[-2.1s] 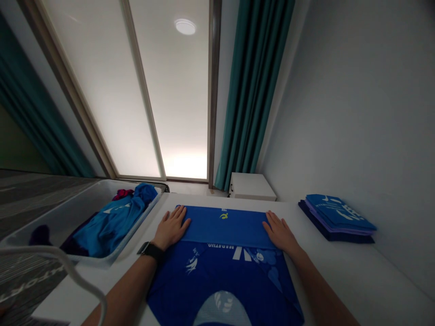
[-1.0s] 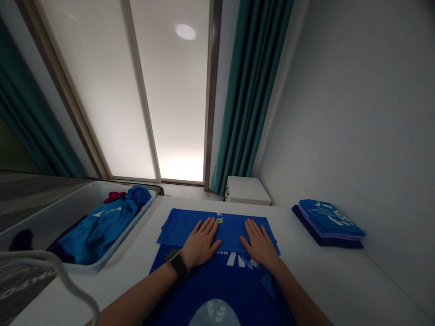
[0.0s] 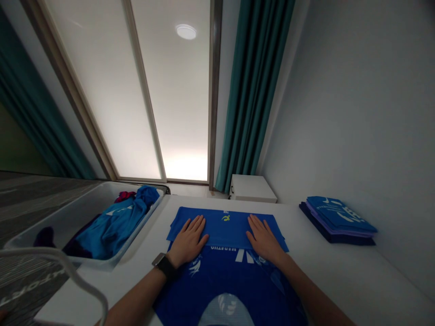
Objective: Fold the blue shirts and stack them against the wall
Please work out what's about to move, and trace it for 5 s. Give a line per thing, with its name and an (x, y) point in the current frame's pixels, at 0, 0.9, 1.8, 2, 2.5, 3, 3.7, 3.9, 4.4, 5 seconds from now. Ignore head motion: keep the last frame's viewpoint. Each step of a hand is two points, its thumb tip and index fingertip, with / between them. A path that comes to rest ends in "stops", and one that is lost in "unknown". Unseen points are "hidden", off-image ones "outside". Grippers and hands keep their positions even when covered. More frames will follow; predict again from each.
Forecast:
royal blue printed shirt: (226, 255) (226, 255) (226, 255) (226, 255) (226, 255) (227, 253) (227, 243) (228, 240) (228, 233) (231, 245)
left hand: (208, 236)/(207, 220) (208, 236)/(207, 220) (187, 210)/(193, 207) (185, 209)/(190, 208) (185, 209)/(186, 209) (182, 211)/(185, 210) (181, 206)/(183, 206) (183, 203)/(185, 203) (183, 193)/(184, 193) (172, 210)/(171, 210)
right hand: (247, 231)/(248, 218) (252, 229)/(254, 216) (256, 230)/(258, 217) (256, 229)/(258, 217) (261, 224)/(259, 216) (268, 216)/(266, 215) (265, 212)/(268, 215) (267, 208)/(267, 211) (273, 201)/(272, 201) (289, 222)/(288, 222)

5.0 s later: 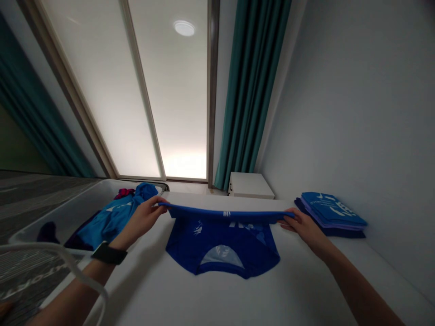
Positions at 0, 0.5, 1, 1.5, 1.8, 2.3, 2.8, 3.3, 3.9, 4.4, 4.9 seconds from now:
royal blue printed shirt: (223, 235) (222, 245) (220, 248) (220, 248) (222, 238) stops
left hand: (169, 205)/(168, 205) (155, 258)/(157, 257) (154, 253)/(156, 251) (180, 250)/(188, 235) (219, 252)/(221, 231) (223, 242)/(222, 225) (191, 226)/(191, 213) (181, 222)/(180, 212) (221, 251)/(221, 230) (219, 249)/(220, 229) (186, 223)/(187, 212)
right hand: (282, 216)/(281, 216) (293, 265)/(288, 260) (296, 276)/(289, 271) (271, 246)/(263, 241) (230, 245)/(230, 227) (227, 236)/(230, 221) (253, 230)/(261, 219) (260, 228)/(268, 218) unknown

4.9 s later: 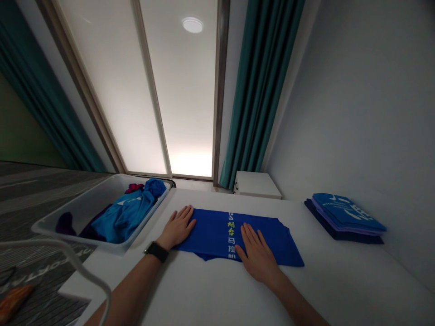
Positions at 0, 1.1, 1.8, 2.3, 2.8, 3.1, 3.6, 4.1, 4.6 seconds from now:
left hand: (194, 220)/(194, 208) (189, 209)/(194, 206) (196, 208)/(196, 211) (258, 287)/(265, 266) (256, 286)/(263, 266) (255, 283)/(263, 269) (241, 252)/(248, 234) (198, 226)/(200, 214) (195, 209)/(197, 209)
right hand: (235, 245)/(242, 227) (264, 223)/(257, 216) (266, 223)/(263, 223) (278, 261)/(271, 258) (282, 261)/(276, 264) (284, 269)/(275, 264) (256, 242)/(249, 229) (239, 243)/(242, 226) (267, 219)/(264, 216)

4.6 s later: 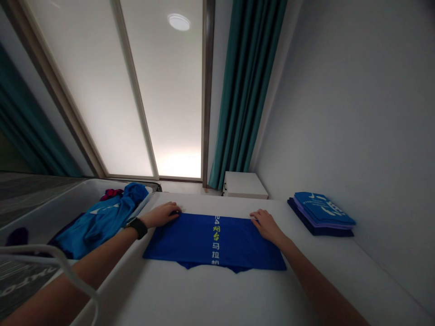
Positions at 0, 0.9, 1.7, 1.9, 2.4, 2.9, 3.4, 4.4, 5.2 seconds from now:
royal blue printed shirt: (216, 241) (218, 221) (218, 223) (217, 230) (217, 231) (219, 246) stops
left hand: (179, 214)/(182, 213) (178, 202)/(178, 203) (167, 233)/(174, 231) (168, 244)/(174, 239) (206, 229)/(210, 216) (204, 246)/(208, 228) (173, 222)/(178, 224) (168, 223)/(176, 218) (152, 252)/(157, 250)
right hand: (253, 220)/(250, 217) (258, 208)/(257, 209) (270, 240)/(262, 236) (272, 251)/(264, 248) (235, 226)/(235, 213) (237, 241)/(236, 225) (239, 241)/(237, 226) (235, 222)/(235, 219) (186, 223)/(185, 221)

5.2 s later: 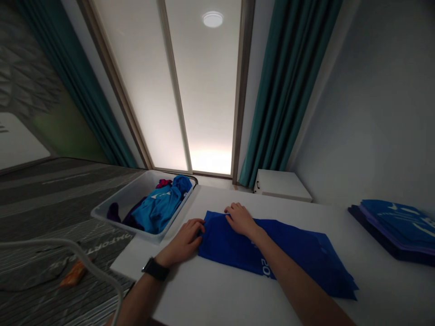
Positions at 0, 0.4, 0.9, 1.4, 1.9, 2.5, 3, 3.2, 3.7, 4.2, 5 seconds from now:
left hand: (200, 237)/(204, 236) (199, 241)/(203, 240) (203, 240)/(203, 241) (204, 242)/(203, 240) (227, 235)/(232, 217) (232, 229)/(230, 213) (230, 228)/(227, 210) (230, 228)/(227, 211) (223, 215)/(225, 210) (221, 210)/(225, 210) (256, 237)/(258, 221)
right hand: (228, 216)/(225, 213) (231, 213)/(230, 215) (232, 212)/(231, 214) (239, 206)/(240, 210) (249, 216)/(248, 215) (264, 213)/(259, 210) (287, 220)/(287, 224) (289, 220)/(288, 221) (294, 225)/(289, 219) (296, 224)/(288, 220) (263, 236)/(260, 221)

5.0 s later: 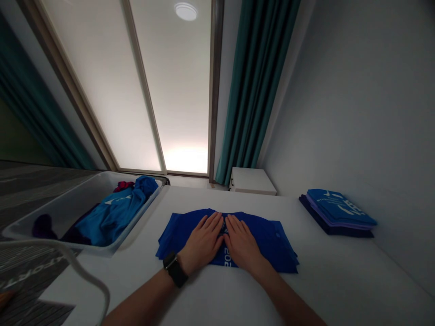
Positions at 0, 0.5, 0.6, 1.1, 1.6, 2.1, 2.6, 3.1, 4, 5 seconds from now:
left hand: (220, 235)/(224, 218) (207, 229)/(208, 215) (197, 223)/(197, 211) (177, 214)/(180, 206) (175, 212)/(173, 204) (179, 213)/(179, 202) (185, 236)/(186, 219) (214, 236)/(215, 218) (226, 236)/(229, 221) (262, 220)/(264, 218)
right hand: (228, 232)/(226, 218) (221, 237)/(224, 220) stops

